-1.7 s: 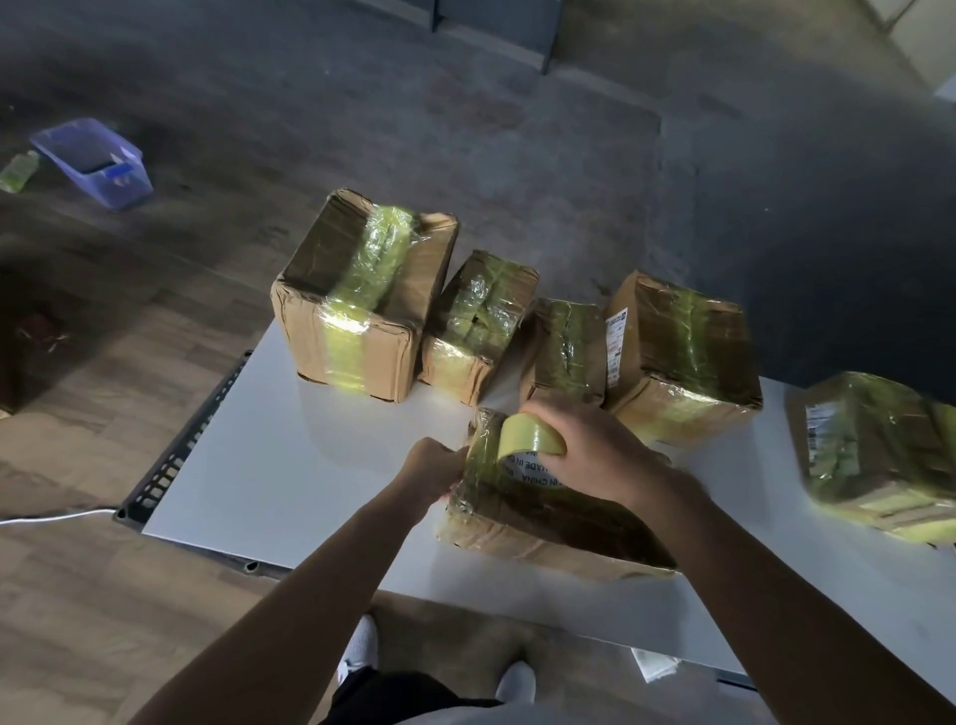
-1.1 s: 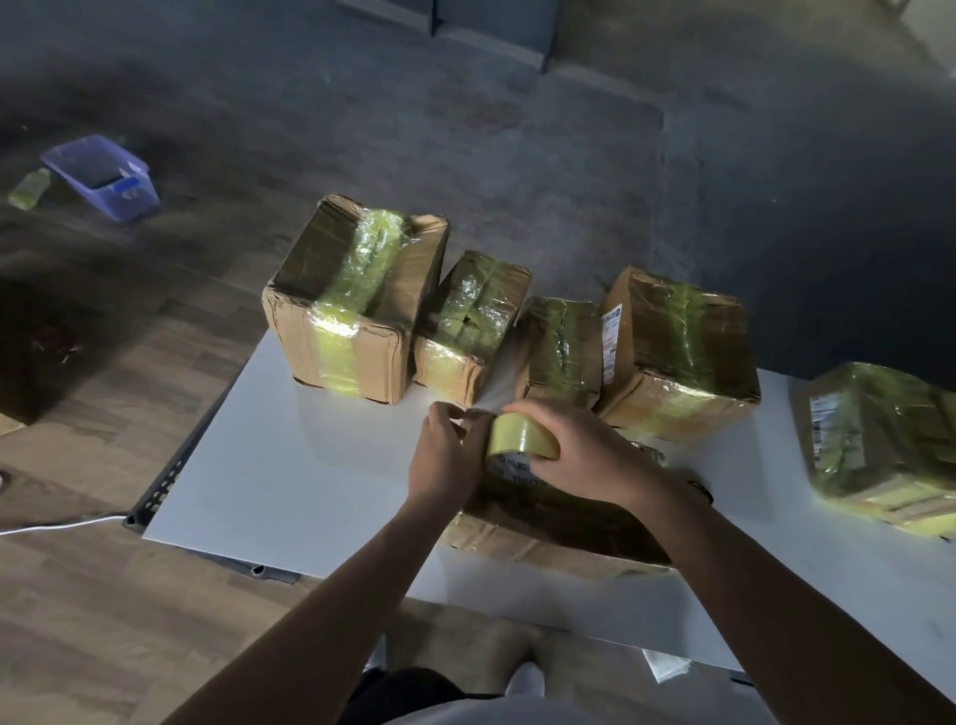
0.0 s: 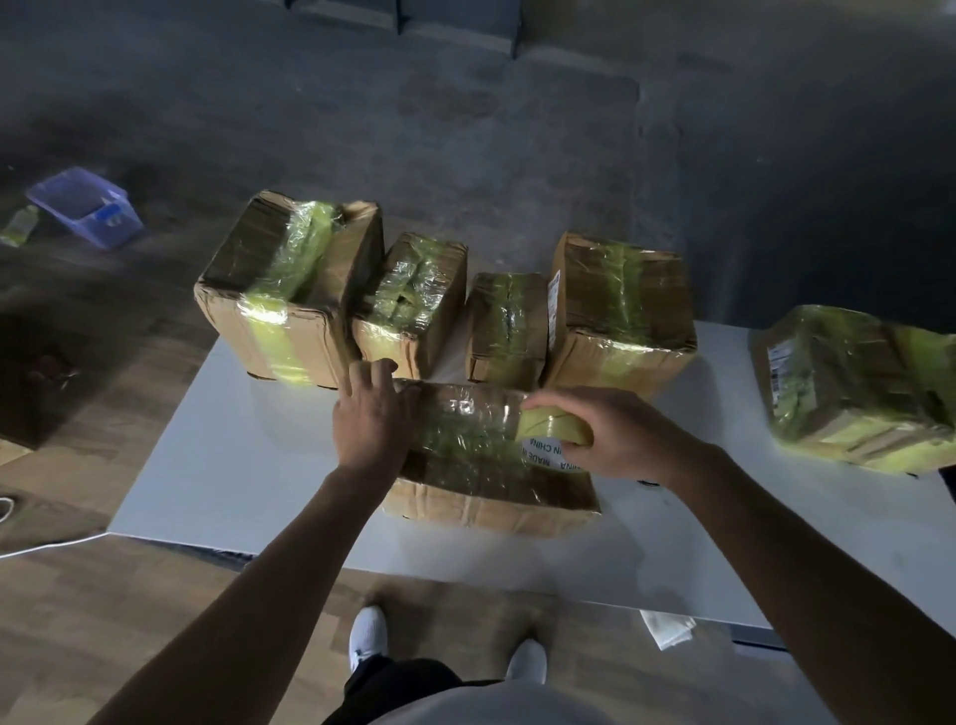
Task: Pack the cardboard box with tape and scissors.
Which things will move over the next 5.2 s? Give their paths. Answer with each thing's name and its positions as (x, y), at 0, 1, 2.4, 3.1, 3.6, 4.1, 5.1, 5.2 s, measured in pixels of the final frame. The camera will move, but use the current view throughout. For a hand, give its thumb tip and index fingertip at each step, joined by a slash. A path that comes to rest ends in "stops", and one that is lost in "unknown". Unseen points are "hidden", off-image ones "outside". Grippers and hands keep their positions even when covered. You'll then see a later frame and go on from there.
long taped cardboard box: (481, 460) (485, 458) (476, 450) (552, 433) (506, 423) (505, 427) (493, 417) (496, 418)
roll of yellowish packing tape: (553, 438) (553, 436) (615, 470) (596, 363) (560, 374) (528, 367) (650, 405) (651, 425)
left hand: (406, 387)/(385, 373) (513, 507)/(511, 423) (574, 520)/(583, 425) (530, 462)/(533, 372) (453, 457)/(438, 378) (511, 452)/(478, 361) (558, 457)/(532, 366) (561, 459)/(548, 375)
right hand: (556, 451)/(520, 404) (552, 446)/(524, 401) (621, 489)/(600, 444) (606, 372)/(607, 322) (570, 369)/(533, 322) (539, 389)/(518, 319) (664, 417)/(636, 369) (659, 435)/(631, 389)

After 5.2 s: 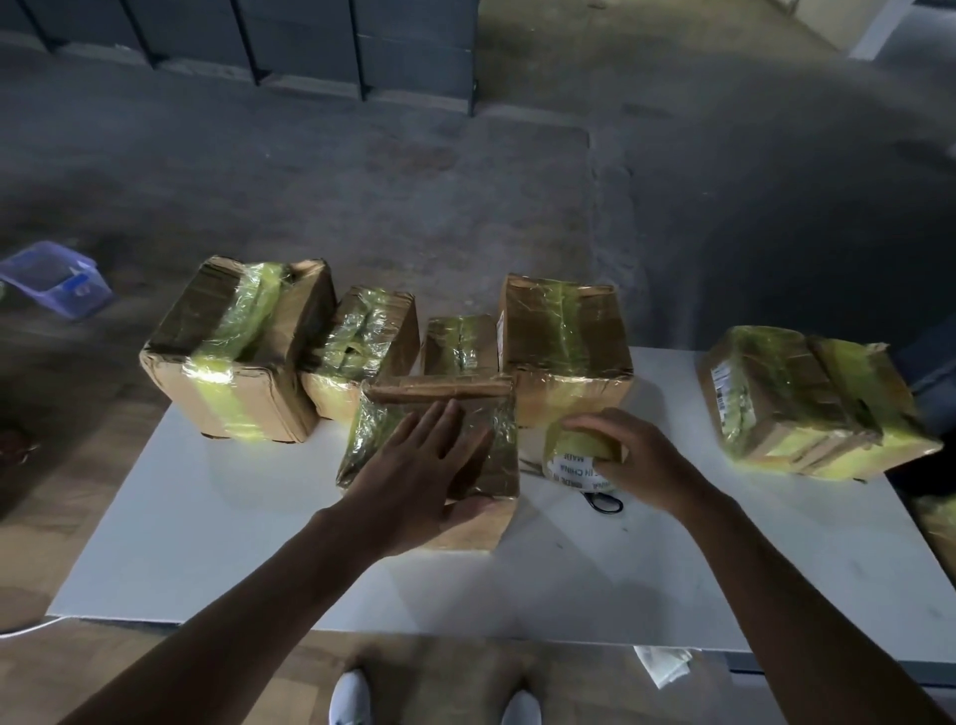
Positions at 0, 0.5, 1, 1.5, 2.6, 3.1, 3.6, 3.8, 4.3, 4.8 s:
long taped cardboard box: (436, 460) (428, 460) (406, 453) (402, 457) (392, 505) stops
roll of yellowish packing tape: (583, 454) (546, 472) (520, 432) (506, 477) (504, 488) (518, 493) (517, 492) (510, 492) (491, 494) (485, 494)
black-handled scissors: (595, 495) (595, 495) (595, 495) (595, 495) (595, 495) (567, 473) (570, 481) (558, 478) (526, 459) (495, 467)
left hand: (491, 496)/(480, 414) (498, 509)/(530, 420) (462, 473)/(478, 392) (433, 483)/(455, 405) (502, 555)/(514, 524) (495, 541)/(499, 539) (493, 543)/(499, 549) stops
right hand: (594, 463)/(559, 421) (538, 471)/(513, 435) (519, 435)/(520, 380) (520, 471)/(491, 427) (523, 494)/(518, 506) (588, 478)/(579, 471) (592, 500)/(594, 484) (589, 505)/(574, 486) (536, 467)/(572, 466) (502, 473)/(531, 456)

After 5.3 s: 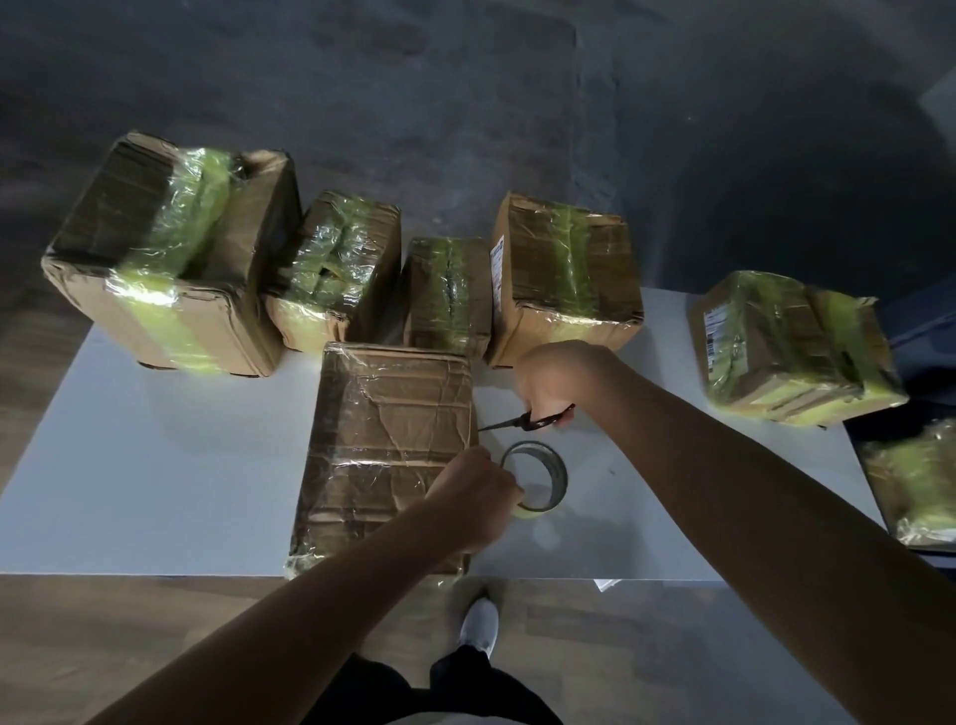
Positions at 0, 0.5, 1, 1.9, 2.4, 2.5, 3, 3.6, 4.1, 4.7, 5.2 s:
long taped cardboard box: (387, 453) (387, 453) (387, 453) (394, 464) (409, 433) (397, 407) (377, 377) (351, 420) (365, 431) (365, 435) (355, 431)
roll of yellowish packing tape: (532, 478) (540, 465) (561, 463) (519, 492) stops
black-handled scissors: (529, 420) (579, 441) (577, 441) (580, 455) stops
left hand: (503, 489)/(499, 499) (499, 476)/(499, 482) (523, 483)/(526, 473) (375, 388)/(361, 353) (331, 307)/(344, 343) (338, 313)/(327, 315) (358, 341)/(284, 314) (443, 426)/(436, 376) (390, 464)/(397, 394) (342, 482)/(348, 412) (273, 411)/(277, 437)
right hand: (544, 417)/(567, 424) (594, 452)/(600, 450) (584, 441)/(587, 429) (445, 394)/(458, 415) (470, 295)/(467, 334) (464, 294)/(462, 318) (401, 316)/(453, 314) (454, 331)/(436, 373) (433, 374)/(449, 383) (393, 397)/(457, 387) (443, 360)/(476, 378)

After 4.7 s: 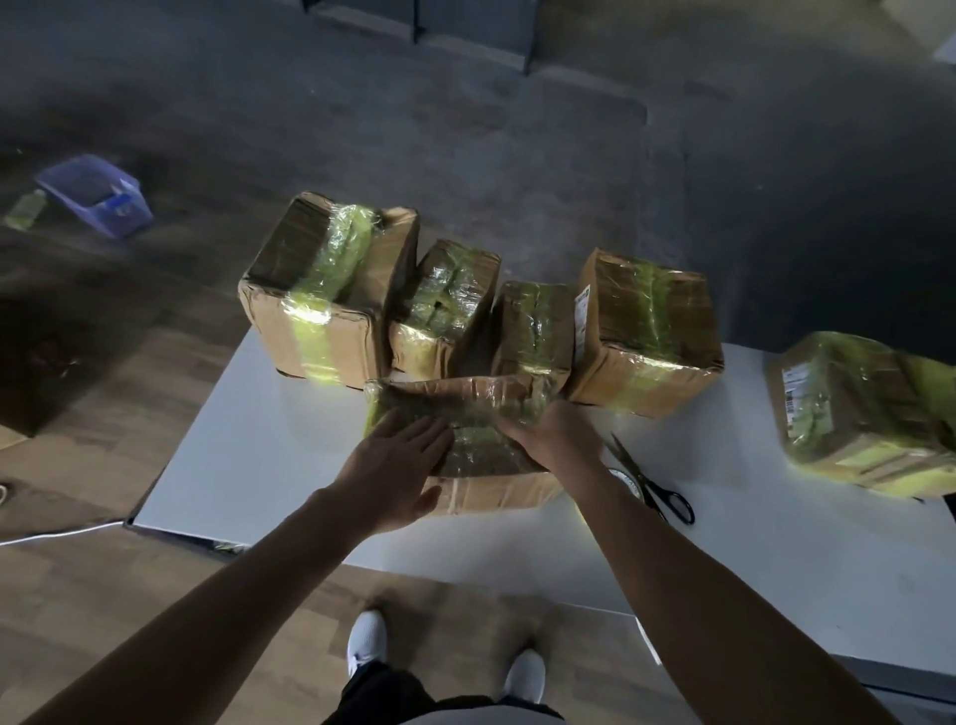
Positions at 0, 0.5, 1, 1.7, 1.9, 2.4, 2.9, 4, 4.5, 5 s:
long taped cardboard box: (466, 445) (462, 440) (474, 417) (498, 429) (495, 433) (492, 433) (486, 436) (454, 449) (469, 446) (499, 374)
left hand: (442, 485)/(451, 425) (396, 415)/(393, 438) (465, 357)/(445, 358) (504, 462)/(512, 392) (489, 459)/(492, 403) (465, 408)/(450, 389) (446, 382)/(452, 402) (415, 425)/(366, 420) (396, 407)/(370, 408) (455, 271)/(425, 212)
right hand: (490, 415)/(543, 414) (536, 387)/(561, 408) (488, 385)/(489, 386) (531, 380)/(530, 410) (526, 380)/(538, 406) (514, 377)/(543, 405) (517, 369)/(531, 386) (480, 403)/(525, 379) (507, 400)/(553, 400) (564, 369)/(567, 375)

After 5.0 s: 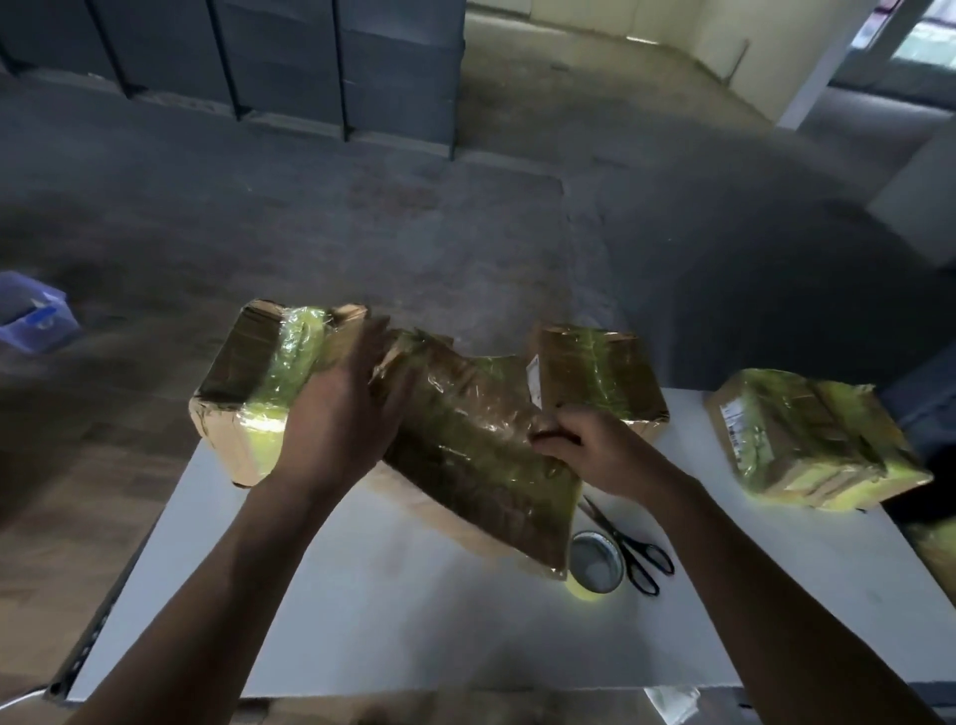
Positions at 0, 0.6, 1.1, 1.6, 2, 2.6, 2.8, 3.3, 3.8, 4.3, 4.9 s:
long taped cardboard box: (471, 453) (621, 332) (715, 375) (679, 420) (689, 413) (707, 416) stops
squarish cardboard box with white label: (597, 381) (597, 381) (597, 381) (597, 381) (597, 381) (610, 373) (620, 353) (702, 369) (684, 483) (501, 549) (474, 526)
left hand: (419, 368)/(385, 317) (642, 362)/(629, 368) (756, 372)/(728, 357) (709, 422)/(709, 406) (695, 376)/(705, 382) (605, 383)/(556, 369) (612, 382)/(544, 351) (662, 382)/(610, 334) (633, 473)/(612, 383) (460, 532)/(475, 436) (455, 577)/(471, 549)
right hand: (531, 441)/(535, 446) (678, 375)/(702, 376) (793, 376)/(800, 394) (755, 411)/(757, 410) (727, 379)/(728, 367) (624, 397)/(662, 380) (638, 389)/(684, 364) (695, 407)/(741, 378) (672, 465)/(700, 354) (519, 536)/(558, 419) (490, 521)/(469, 448)

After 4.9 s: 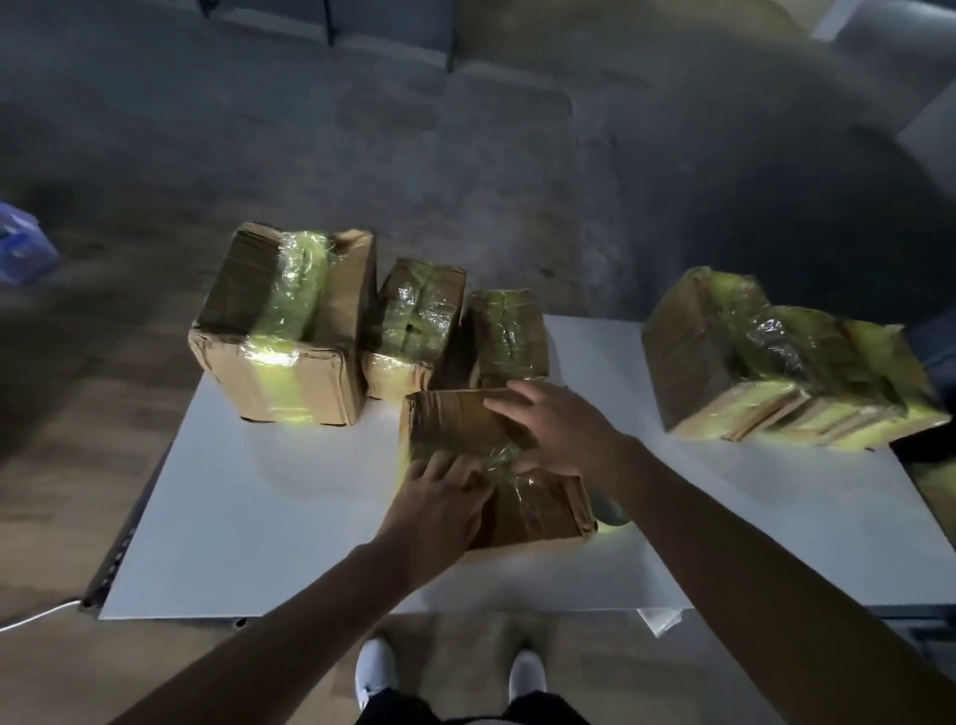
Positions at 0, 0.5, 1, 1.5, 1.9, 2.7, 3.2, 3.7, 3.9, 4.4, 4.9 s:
squarish cardboard box with white label: (493, 471) (495, 474) (491, 471) (492, 467) (506, 465) (511, 482) stops
roll of yellowish packing tape: (609, 510) (609, 510) (609, 510) (609, 510) (600, 498) (569, 406) (528, 418) (511, 432) (508, 436) (483, 452) (475, 450)
left hand: (476, 520)/(490, 494) (478, 510)/(494, 470) (475, 551)/(485, 507) (535, 514)/(515, 453) (556, 550)/(535, 461) (526, 412)/(548, 414) (488, 419)/(483, 422) (437, 432)/(446, 436) (413, 440)/(424, 449) (401, 460)/(400, 479) (425, 467)/(414, 492)
right hand: (508, 465)/(485, 392) (510, 447)/(495, 398) (513, 448)/(500, 407) (576, 410)/(561, 393) (619, 495)/(632, 480) (597, 420)/(606, 393) (546, 437)/(543, 386) (507, 467)/(489, 413) (496, 474)/(488, 426) (472, 489)/(479, 443) (456, 483)/(479, 446)

